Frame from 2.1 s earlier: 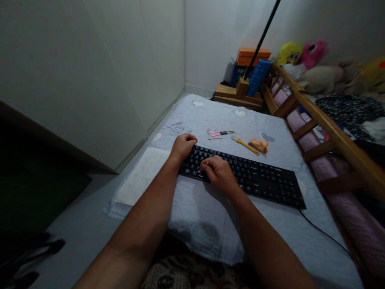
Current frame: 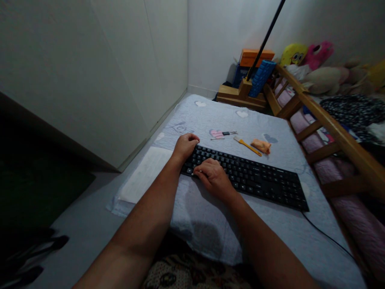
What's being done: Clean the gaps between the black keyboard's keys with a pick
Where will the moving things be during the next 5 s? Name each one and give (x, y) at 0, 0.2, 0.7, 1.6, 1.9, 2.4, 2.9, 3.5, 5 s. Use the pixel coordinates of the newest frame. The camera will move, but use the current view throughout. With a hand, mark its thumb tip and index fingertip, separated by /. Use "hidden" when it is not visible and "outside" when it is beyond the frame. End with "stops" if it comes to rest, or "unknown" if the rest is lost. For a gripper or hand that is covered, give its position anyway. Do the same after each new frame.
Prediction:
small white-tipped cleaning pick: (197, 171) (197, 173) (202, 174) (197, 173) (201, 173) (196, 172) (200, 167) (207, 168) (196, 173)
right hand: (195, 172)/(193, 175) (197, 172)/(194, 175) (201, 172)/(199, 177) (197, 172)/(193, 175) (201, 171)/(198, 176) (196, 171)/(193, 175) (199, 167)/(195, 169) (204, 168)/(201, 171) (196, 172)/(192, 176)

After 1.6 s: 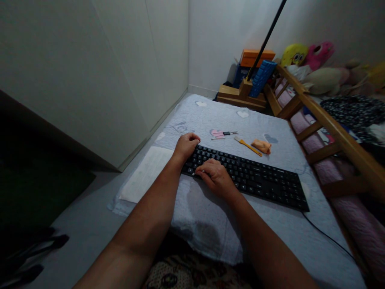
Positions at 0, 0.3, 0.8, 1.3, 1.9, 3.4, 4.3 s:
small white-tipped cleaning pick: (198, 173) (202, 173) (197, 172) (201, 167) (207, 168) (197, 173) (195, 165)
right hand: (198, 172)/(194, 175) (201, 171)/(198, 176) (196, 171)/(193, 175) (200, 167)/(196, 169) (205, 168)/(202, 171) (197, 172)/(193, 176) (193, 165)/(190, 168)

